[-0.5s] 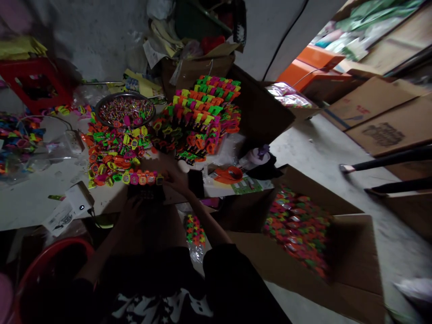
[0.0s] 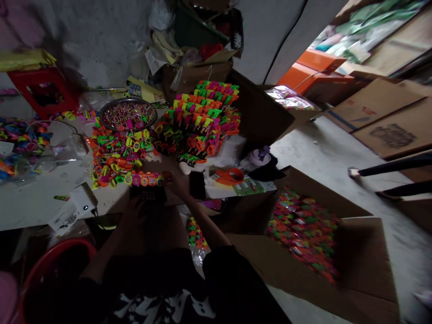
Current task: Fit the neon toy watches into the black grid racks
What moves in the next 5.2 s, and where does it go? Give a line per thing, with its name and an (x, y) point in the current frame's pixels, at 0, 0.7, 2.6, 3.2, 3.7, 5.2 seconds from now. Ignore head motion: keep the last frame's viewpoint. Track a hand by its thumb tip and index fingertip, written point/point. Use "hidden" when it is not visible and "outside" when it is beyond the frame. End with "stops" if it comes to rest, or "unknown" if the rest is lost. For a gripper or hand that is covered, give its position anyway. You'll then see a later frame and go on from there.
green toy watch: hidden hidden (125, 198) (130, 189) (137, 187) (137, 192)
right hand: (160, 182)/(162, 174) (159, 183)/(161, 176) (128, 202)/(127, 192) (150, 210)/(145, 200) (150, 210)/(144, 200) (126, 220)/(123, 219)

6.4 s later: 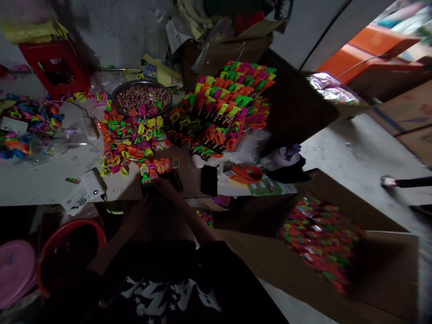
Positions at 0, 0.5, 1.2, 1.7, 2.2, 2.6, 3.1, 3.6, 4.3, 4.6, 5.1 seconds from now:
yellow toy watch: hidden hidden hidden (119, 213) (169, 180) (161, 181) (155, 179) stops
pink toy watch: hidden hidden hidden hidden hidden hidden hidden hidden (126, 209) (145, 194) (167, 176)
left hand: (149, 216)/(153, 202) (152, 213)/(152, 201) (107, 178)/(103, 174) (116, 205)/(115, 204) (131, 198)/(132, 194) (149, 208)/(152, 195) (150, 211)/(153, 198) (119, 180)/(116, 172) (129, 205)/(124, 209) (137, 201)/(136, 199) (129, 188)/(126, 189)
right hand: (152, 183)/(149, 181) (152, 183)/(148, 182) (158, 191)/(154, 187) (137, 209)/(132, 202) (158, 187)/(157, 185) (157, 187)/(155, 185) (154, 185)/(152, 182) (158, 186)/(156, 180) (144, 209)/(136, 204) unknown

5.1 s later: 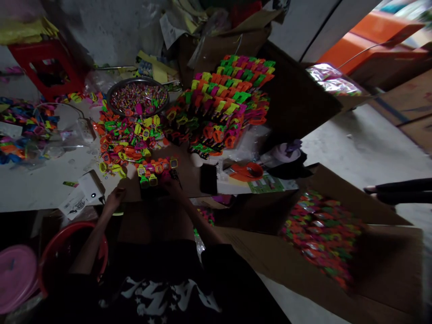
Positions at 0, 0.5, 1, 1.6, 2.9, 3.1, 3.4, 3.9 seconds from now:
pink toy watch: (166, 176) (162, 177) (158, 173) hidden hidden hidden hidden hidden
yellow toy watch: hidden (102, 169) (102, 169) (102, 169) (102, 169) (101, 171) (99, 170) (90, 174)
right hand: (161, 184)/(162, 185) (160, 184)/(157, 184) (159, 183)/(154, 182) (161, 185)/(158, 180) (163, 187)/(160, 184) (162, 186)/(159, 183) (162, 186)/(160, 181) (175, 180)/(173, 175)

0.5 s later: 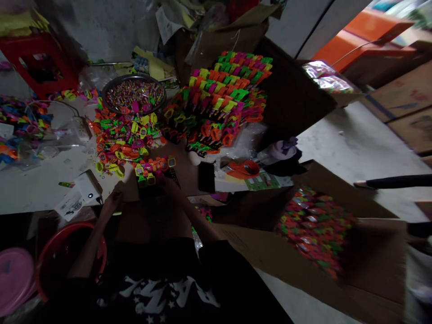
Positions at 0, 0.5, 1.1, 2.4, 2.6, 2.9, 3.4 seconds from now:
yellow toy watch: (100, 167) (100, 167) (100, 167) (100, 167) (97, 172) (95, 170) (86, 175)
right hand: (158, 183)/(155, 183) (157, 182)/(152, 182) (160, 184)/(156, 179) (161, 186)/(158, 183) (160, 185)/(157, 182) (160, 186)/(158, 181) (173, 180)/(171, 174)

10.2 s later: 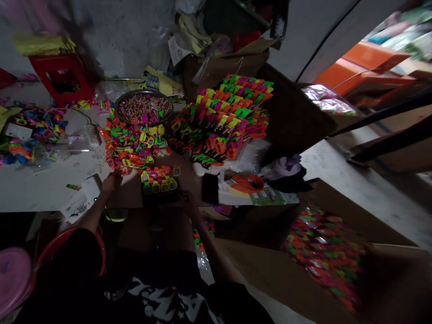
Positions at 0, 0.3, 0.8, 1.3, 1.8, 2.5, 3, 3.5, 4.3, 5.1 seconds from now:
orange toy watch: (118, 171) (125, 184) (169, 197) (182, 182) (177, 176) hidden hidden hidden hidden hidden
yellow toy watch: (126, 170) (126, 170) (126, 170) (126, 173) (125, 175) (175, 196) (190, 184) (181, 182) stops
orange toy watch: hidden hidden hidden hidden hidden hidden hidden hidden (131, 167) (200, 186)
left hand: (122, 178)/(118, 176) (122, 194)/(119, 195) (157, 212)/(156, 209) (122, 190)/(119, 180) (121, 187)/(120, 184) (164, 208)/(165, 205) (155, 215)/(161, 201) (154, 216)/(160, 202) (133, 177)/(133, 174) (163, 210)/(164, 198)
right hand: (179, 195)/(178, 191) (174, 196)/(172, 194) (159, 209)/(158, 207) (177, 182)/(177, 183) (174, 183)/(171, 178) (169, 207)/(165, 204) (179, 186)/(179, 191) (175, 186)/(177, 188) (184, 192)/(185, 188) (187, 188)/(184, 188)

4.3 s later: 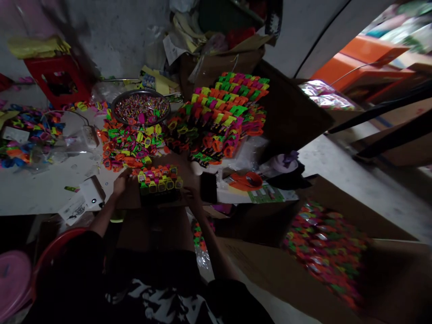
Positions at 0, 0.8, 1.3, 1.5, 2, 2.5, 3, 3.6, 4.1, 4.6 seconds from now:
orange toy watch: (129, 167) (198, 185) (187, 179) (183, 175) hidden hidden hidden hidden hidden hidden
orange toy watch: hidden hidden hidden hidden hidden hidden hidden hidden (112, 178) (111, 192)
left hand: (131, 178)/(131, 175) (161, 210)/(162, 198) (152, 215)/(158, 200) (152, 216)/(158, 201) (153, 212)/(156, 199) (145, 203)/(149, 198) unknown
right hand: (182, 192)/(183, 188) (184, 188)/(182, 188) (181, 183)/(180, 182) (180, 183)/(178, 180) (179, 186)/(175, 178) (175, 189)/(170, 181) (181, 189)/(180, 184) (186, 191)/(184, 188) (180, 193)/(182, 189) (151, 217)/(150, 210)

